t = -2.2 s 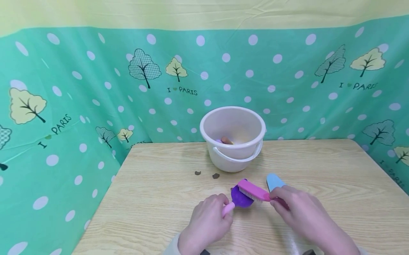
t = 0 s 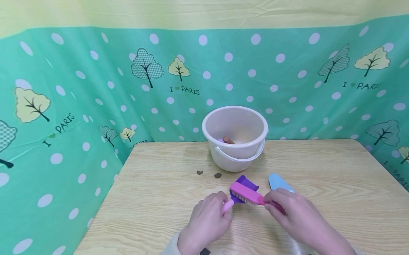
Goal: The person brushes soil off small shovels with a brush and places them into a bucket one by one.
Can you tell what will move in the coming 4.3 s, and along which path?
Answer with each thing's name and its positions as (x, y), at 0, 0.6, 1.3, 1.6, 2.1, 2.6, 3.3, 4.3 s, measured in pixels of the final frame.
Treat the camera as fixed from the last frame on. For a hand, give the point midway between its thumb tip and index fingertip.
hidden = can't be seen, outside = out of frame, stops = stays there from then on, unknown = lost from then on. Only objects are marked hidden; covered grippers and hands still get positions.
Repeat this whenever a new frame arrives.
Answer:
pink brush: (256, 198) (266, 189) (276, 183) (279, 182) (280, 181) (282, 180) (282, 180) (275, 181)
right hand: (264, 208) (273, 201) (283, 193) (287, 191) (289, 191) (291, 191) (290, 191) (284, 193)

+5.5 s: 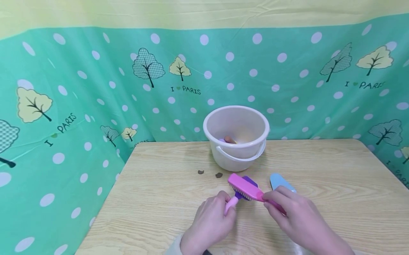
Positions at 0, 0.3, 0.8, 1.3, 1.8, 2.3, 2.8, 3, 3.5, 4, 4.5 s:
pink brush: (255, 193) (257, 190) (261, 186) (264, 185) (267, 184) (269, 181) (254, 191) (252, 193) (260, 187) (264, 186) (267, 185)
right hand: (263, 206) (265, 204) (269, 199) (270, 198) (273, 196) (274, 193) (262, 204) (260, 206) (267, 202) (270, 198) (273, 197)

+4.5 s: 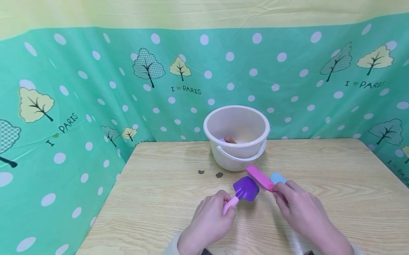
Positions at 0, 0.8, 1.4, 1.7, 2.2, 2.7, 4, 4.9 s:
purple shovel with pink handle: (240, 195) (240, 195) (242, 192) (245, 190) (244, 183) (243, 176) (230, 134) (239, 135)
pink brush: (267, 184) (272, 183) (283, 176) (289, 174) (291, 173) stops
left hand: (231, 207) (230, 206) (232, 205) (235, 204) (235, 201) (232, 193) (219, 144) (233, 135)
right hand: (273, 197) (278, 193) (291, 187) (296, 184) (299, 183) stops

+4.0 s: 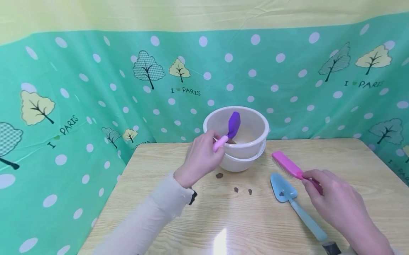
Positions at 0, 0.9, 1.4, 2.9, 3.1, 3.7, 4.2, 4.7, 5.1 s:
purple shovel with pink handle: (229, 135) (238, 136) (242, 139) (237, 141) (236, 141) stops
pink brush: (295, 171) (292, 172) (292, 172) (311, 165) (314, 164) (326, 163) (329, 162) stops
left hand: (218, 144) (232, 136) (236, 137) (230, 136) (231, 142) (243, 170) (263, 199) (286, 219) (291, 219)
right hand: (304, 181) (301, 182) (301, 182) (320, 176) (323, 176) (336, 173) (340, 172) stops

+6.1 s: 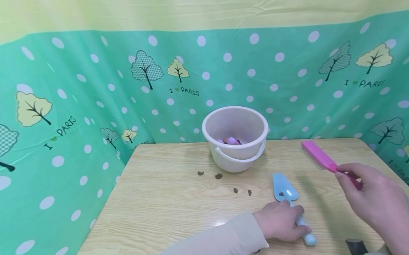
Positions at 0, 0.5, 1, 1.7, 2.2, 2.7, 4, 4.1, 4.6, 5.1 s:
pink brush: (328, 163) (323, 164) (318, 165) (314, 167) (305, 170) (288, 180) (264, 197) (266, 196) (274, 192) (274, 186)
light blue trowel: (290, 202) (286, 201) (282, 202) (273, 207) (265, 208) (256, 203) (245, 200) stops
left hand: (307, 225) (291, 224) (283, 223) (269, 223) (255, 219) (247, 215) (236, 210) stops
right hand: (339, 173) (335, 175) (329, 176) (324, 178) (314, 182) (297, 190) (273, 207) (275, 207) (280, 202) (281, 197)

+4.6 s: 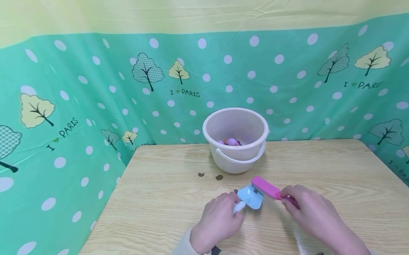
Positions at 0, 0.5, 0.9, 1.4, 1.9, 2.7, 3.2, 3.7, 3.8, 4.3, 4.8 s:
pink brush: (274, 192) (275, 187) (262, 195) (263, 197) (267, 192) (271, 190) (281, 183) (280, 183) (277, 185) (264, 189) (262, 190)
left hand: (236, 212) (235, 211) (235, 211) (235, 209) (234, 209) (234, 213) (235, 208) (239, 203) (238, 202) (243, 208) (241, 206)
right hand: (281, 202) (282, 198) (270, 205) (272, 208) (276, 203) (278, 199) (288, 193) (289, 194) (286, 196) (273, 202) (269, 204)

